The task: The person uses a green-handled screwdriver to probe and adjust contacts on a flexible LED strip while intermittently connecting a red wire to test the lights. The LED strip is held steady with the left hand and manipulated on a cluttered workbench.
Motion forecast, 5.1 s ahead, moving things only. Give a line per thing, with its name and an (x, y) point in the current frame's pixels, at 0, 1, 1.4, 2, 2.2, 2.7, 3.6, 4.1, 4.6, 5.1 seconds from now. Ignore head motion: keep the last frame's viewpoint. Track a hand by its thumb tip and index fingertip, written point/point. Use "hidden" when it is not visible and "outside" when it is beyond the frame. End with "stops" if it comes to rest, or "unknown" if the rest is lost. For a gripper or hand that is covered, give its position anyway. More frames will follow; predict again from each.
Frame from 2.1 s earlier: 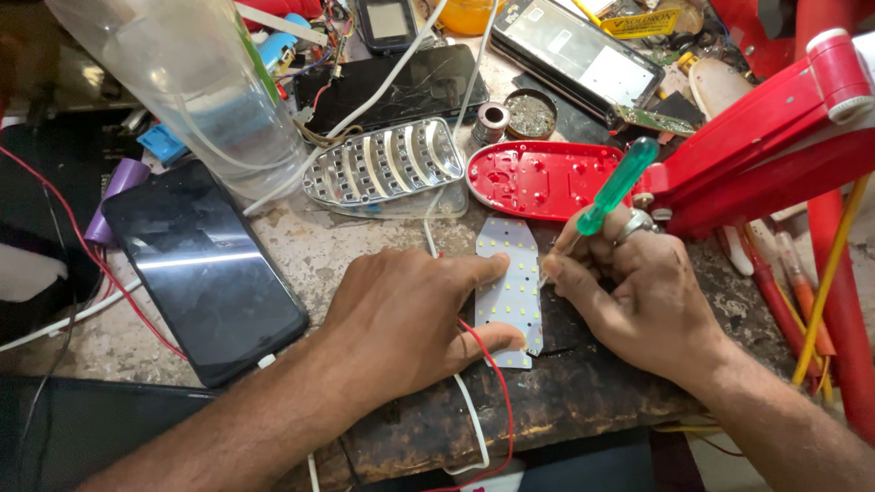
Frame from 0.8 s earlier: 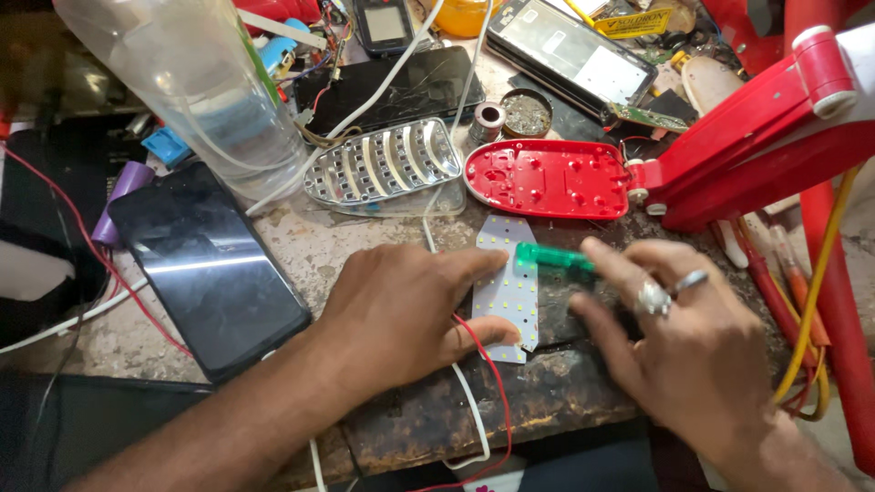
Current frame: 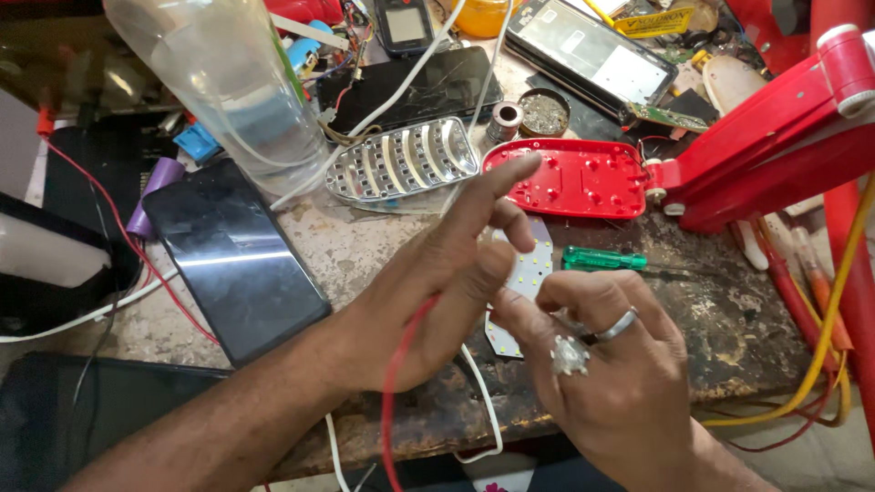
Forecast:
red test wire: (388, 390) (661, 395) (672, 399) (666, 387) (663, 385) (661, 387) (679, 362) (652, 361) (638, 360) (610, 354)
thin black test wire: hidden (406, 426) (402, 427) (368, 436) (368, 437) (363, 436) (360, 478) (388, 470) hidden hidden
left hand: (511, 264)/(529, 166) (519, 305)/(533, 238) (523, 309)/(517, 298) (471, 347)/(470, 337) (470, 344)/(470, 335) (469, 348)/(471, 343) (474, 370)/(466, 364) (477, 373)/(465, 369) (482, 370)/(467, 366) (473, 360)/(471, 356)
right hand: (515, 309)/(524, 286) (553, 291)/(598, 307) (549, 313)/(590, 323) (595, 278)/(582, 251) (600, 277)/(584, 247) (598, 277)/(583, 250) (588, 273)/(587, 243) (571, 279)/(601, 247) (570, 282)/(588, 257) (553, 284)/(575, 256)

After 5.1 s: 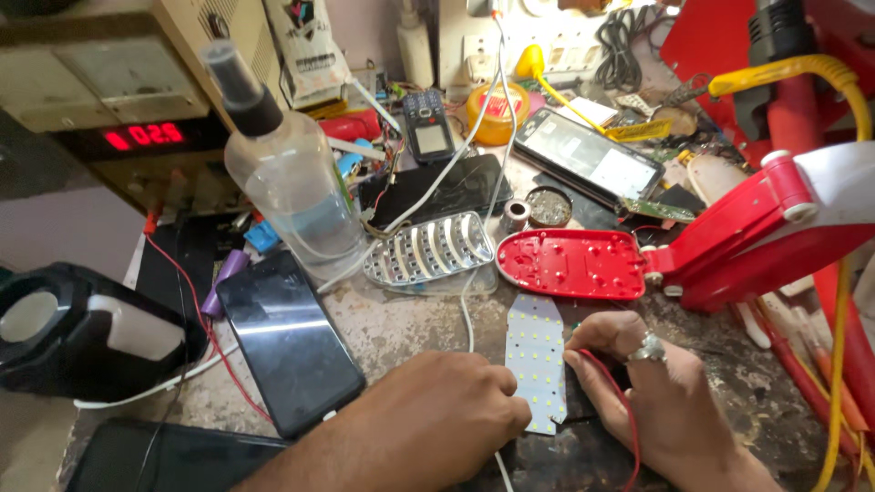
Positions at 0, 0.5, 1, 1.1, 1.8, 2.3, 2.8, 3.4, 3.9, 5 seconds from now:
green-handled screwdriver: (584, 330) (584, 330) (584, 330) (591, 329) (637, 319) (744, 448) (651, 434) (671, 441) (649, 425) (642, 407)
white LED strip board: (536, 362) (536, 362) (536, 362) (536, 362) (536, 362) (536, 362) (536, 362) (552, 358) (555, 367) (558, 355)
red test wire: (634, 432) (621, 437) (609, 463) (549, 380) (468, 426) (524, 464) (518, 461) (523, 459) (526, 482) outside
thin black test wire: hidden hidden (433, 486) outside outside stops
left hand: (496, 435)/(494, 431) (486, 434)/(485, 427) (533, 378)/(566, 310) (568, 423)/(576, 326) (502, 283)/(515, 310) (498, 402)/(456, 380) (493, 443)/(469, 388) (524, 411)/(529, 354) (517, 439)/(498, 418) (586, 456)/(543, 421)
right hand: (572, 357)/(591, 330) (566, 358)/(582, 332) (585, 368)/(621, 321) (559, 393)/(606, 343) (670, 339)/(680, 323) (637, 411)/(655, 399) (589, 416)/(592, 397) (591, 422)/(607, 411) (580, 396)/(600, 402) (577, 385)/(591, 381)

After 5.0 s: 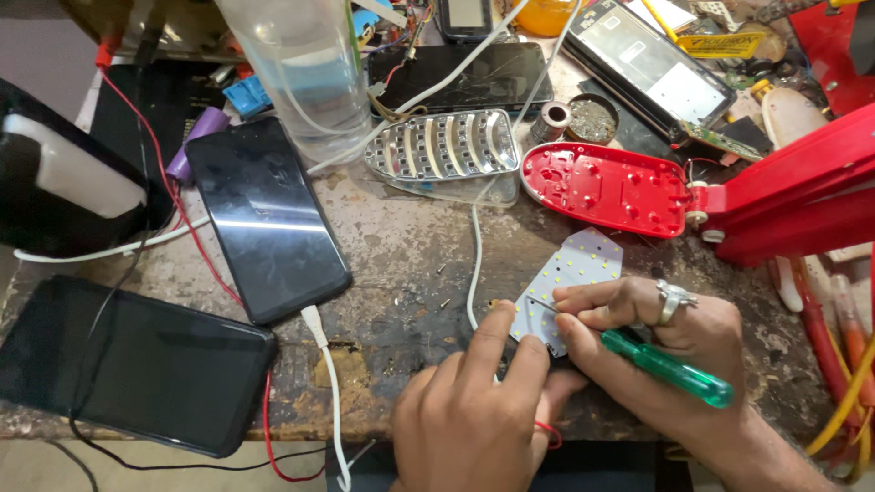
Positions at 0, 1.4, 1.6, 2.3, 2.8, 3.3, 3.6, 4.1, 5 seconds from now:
green-handled screwdriver: (636, 353) (624, 376) (607, 372) (631, 365) (646, 353) (627, 362) (597, 367) (694, 347) (702, 350)
white LED strip board: (565, 287) (574, 289) (576, 286) (573, 288) (569, 288) (570, 287) (577, 285) (589, 302) (605, 297)
red test wire: (554, 435) (550, 434) (549, 435) (548, 433) (549, 433) (547, 431) (548, 428) (553, 417) (560, 425)
left hand: (563, 389)/(527, 351) (545, 368)/(520, 354) (542, 365)/(521, 353) (542, 369)/(524, 346) (545, 363)/(521, 344) (547, 360)/(526, 329) (541, 365)/(527, 326) (566, 355)/(533, 334) (579, 363)/(540, 343)
right hand: (570, 321)/(586, 320) (563, 325)/(595, 341) (554, 323)/(579, 330) (569, 323)/(587, 333) (564, 308)/(575, 308) (559, 314)/(584, 323) (542, 308)/(564, 321) (612, 309)/(626, 291) (634, 317)/(645, 313)

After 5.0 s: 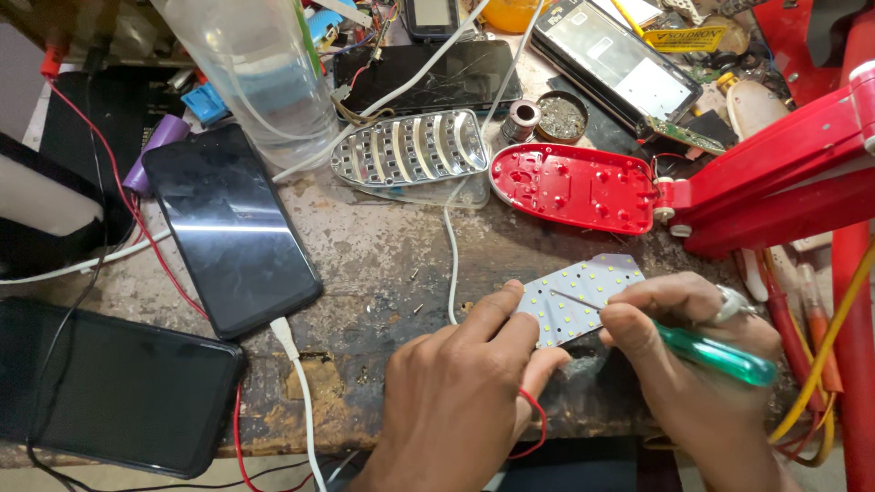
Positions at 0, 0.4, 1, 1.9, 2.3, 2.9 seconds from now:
green-handled screwdriver: (678, 340) (637, 365) (637, 371) (640, 370) (634, 371) (640, 365)
left hand: (559, 359)/(521, 340) (558, 353)/(521, 337) (557, 360)/(542, 309) (562, 356)/(534, 307) stops
right hand: (613, 310)/(623, 306) (602, 362)/(628, 342) (613, 373)/(618, 335) (613, 377)/(607, 333) (614, 378)/(605, 334) (626, 375)/(617, 330)

